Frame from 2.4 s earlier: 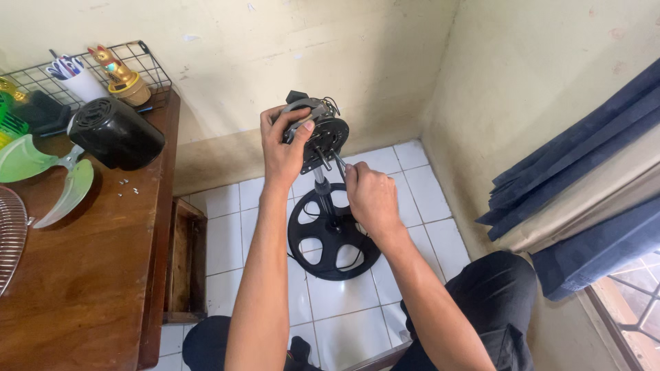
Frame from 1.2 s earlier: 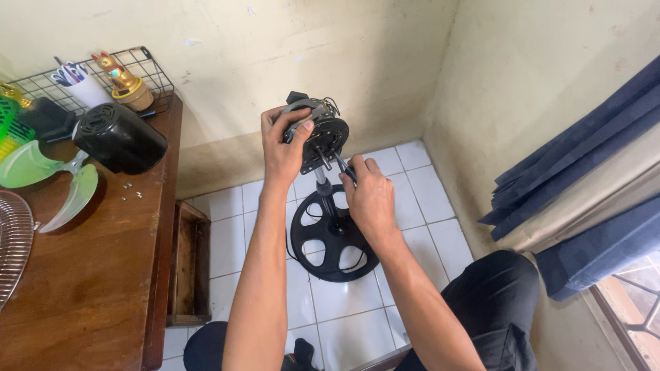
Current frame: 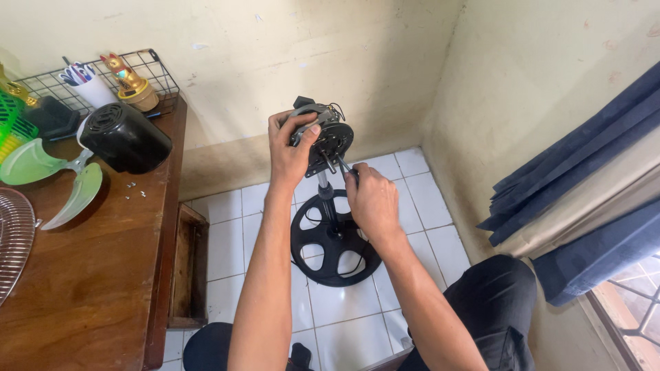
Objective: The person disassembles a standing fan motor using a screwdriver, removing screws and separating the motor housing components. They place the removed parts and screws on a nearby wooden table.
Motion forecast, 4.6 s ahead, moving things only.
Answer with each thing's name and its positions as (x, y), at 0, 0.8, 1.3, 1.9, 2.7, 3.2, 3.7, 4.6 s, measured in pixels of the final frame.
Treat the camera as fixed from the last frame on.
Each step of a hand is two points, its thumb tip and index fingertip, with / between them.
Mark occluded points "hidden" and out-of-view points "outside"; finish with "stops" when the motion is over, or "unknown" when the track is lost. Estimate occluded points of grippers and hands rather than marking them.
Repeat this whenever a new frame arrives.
left hand: (318, 129)/(314, 118) (317, 131)/(313, 120) (315, 133)/(312, 122) (316, 131)/(313, 120) (315, 132)/(312, 121) (313, 128)/(310, 116) (262, 167)/(264, 162) (326, 154)/(335, 152)

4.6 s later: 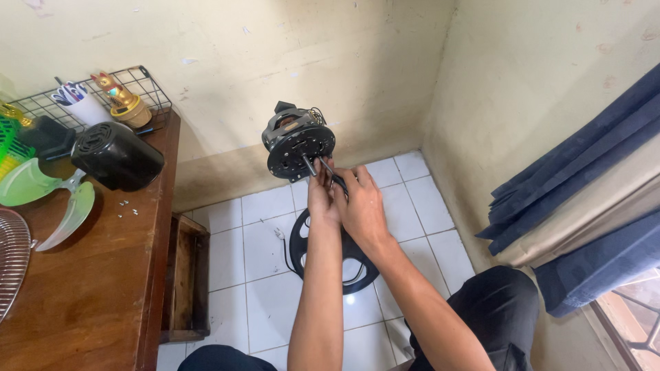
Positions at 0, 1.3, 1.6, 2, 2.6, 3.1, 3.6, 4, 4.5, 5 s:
black-handled screwdriver: (334, 177) (325, 264) (317, 284) (331, 265) (335, 271) (342, 267) (346, 266) (351, 273) (345, 270) (348, 267)
small silver screw: hidden hidden (290, 274) (297, 283) (316, 285) (321, 281) (327, 278) (319, 278) (321, 279) (327, 283)
left hand: (316, 164)/(325, 161) (307, 249)/(302, 250) (287, 273)/(277, 277) (300, 287)/(290, 284) (314, 290)/(308, 282) (319, 287)/(308, 275) (325, 281)/(324, 275) (315, 281)/(314, 278) (317, 285)/(312, 280) (326, 289)/(321, 279)
right hand: (337, 187)/(337, 170) (335, 273)/(329, 262) (326, 292)/(320, 281) (322, 284)/(317, 266) (320, 286)/(318, 281) (328, 280)/(327, 280) (333, 278)/(330, 277) (331, 284)/(331, 277) (327, 282)/(326, 277) (334, 278)/(330, 280)

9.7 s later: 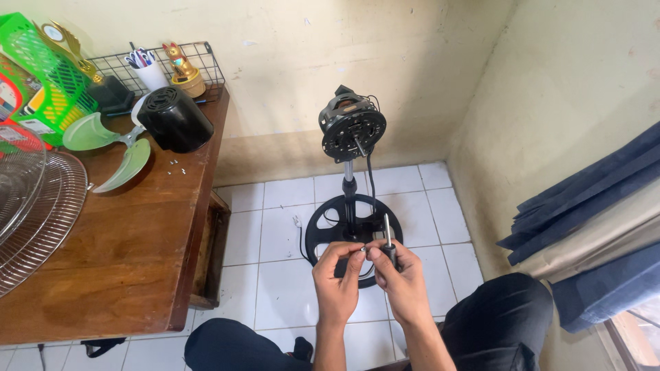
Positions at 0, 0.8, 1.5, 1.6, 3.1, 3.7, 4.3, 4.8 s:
black-handled screwdriver: (389, 244) (382, 254) (379, 254) (381, 253) (377, 248) (381, 248) stops
left hand: (361, 251)/(361, 248) (356, 256)/(355, 261) (358, 252)/(357, 260) (360, 254)/(357, 260) (360, 261)/(359, 252) (354, 258)/(348, 254) (357, 259)/(352, 255) (357, 261)/(358, 252)
right hand: (374, 251)/(368, 251) (363, 263)/(359, 257) (362, 259)/(362, 253) (363, 259)/(364, 253) (371, 253)/(364, 258) (364, 257)/(360, 257) (363, 264)/(362, 260) (365, 263)/(363, 264)

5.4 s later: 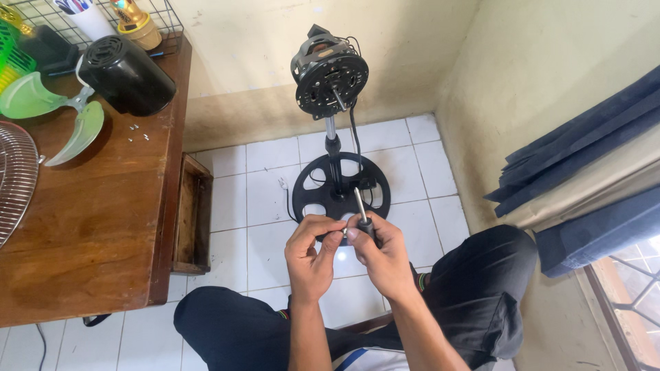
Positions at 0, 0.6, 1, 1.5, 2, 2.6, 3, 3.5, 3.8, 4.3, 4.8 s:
black-handled screwdriver: (364, 218) (367, 222) (368, 218) (366, 222) (362, 232) (360, 217) (358, 201) (356, 182) (356, 181) (320, 170) (246, 143)
small silver screw: (344, 231) (340, 228) (345, 228) (342, 231) (335, 231) (335, 226) (335, 213) (334, 197) (329, 191) (288, 170) (201, 143)
left hand: (342, 234)/(342, 226) (338, 229)/(334, 223) (345, 233)/(340, 226) (343, 233)/(338, 228) (332, 229)/(331, 228) (326, 225)/(328, 229) (331, 217)/(327, 206) (333, 197)/(324, 189) (325, 192)/(318, 186) (287, 168)/(280, 161) (199, 144)/(192, 139)
right hand: (350, 233)/(349, 236) (345, 232)/(346, 228) (353, 226)/(347, 229) (349, 233)/(345, 235) (340, 239)/(341, 229) (340, 227)/(339, 228) (340, 212)/(338, 214) (338, 190)/(337, 198) (338, 193)/(333, 190) (300, 179)/(294, 168) (231, 155)/(231, 146)

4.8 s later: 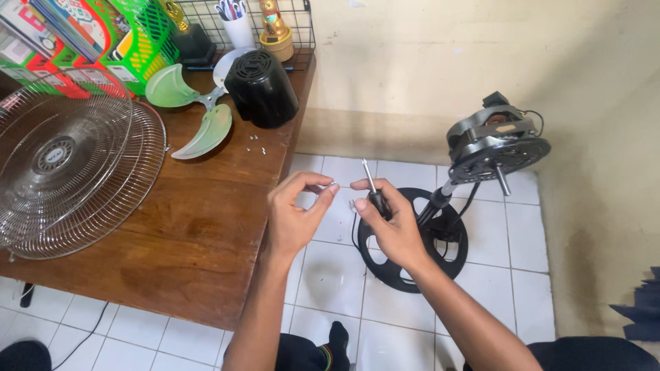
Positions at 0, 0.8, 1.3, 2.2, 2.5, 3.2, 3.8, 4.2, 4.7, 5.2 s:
black-handled screwdriver: (374, 192) (283, 150) (284, 149) (260, 138) (259, 137) (299, 137) (436, 225) (515, 244) (515, 202) (522, 194)
small silver screw: (332, 184) (255, 147) (255, 147) hidden hidden (254, 145) stops
left hand: (334, 187)/(327, 181) (258, 151)/(254, 148) (260, 150)/(256, 147) (252, 150)/(251, 146) (252, 149)/(251, 145) (238, 157)/(230, 149) (392, 230)/(388, 217) (461, 226)/(457, 208) (488, 110)/(486, 77) (469, 123)/(470, 98)
right hand: (357, 203)/(356, 190) (275, 159)/(274, 151) (274, 157)/(273, 148) (261, 149)/(266, 143) (260, 147)/(265, 143) (292, 149)/(293, 134) (437, 237)/(424, 215) (512, 252)/(502, 231) (514, 217)/(512, 187) (522, 205)/(517, 179)

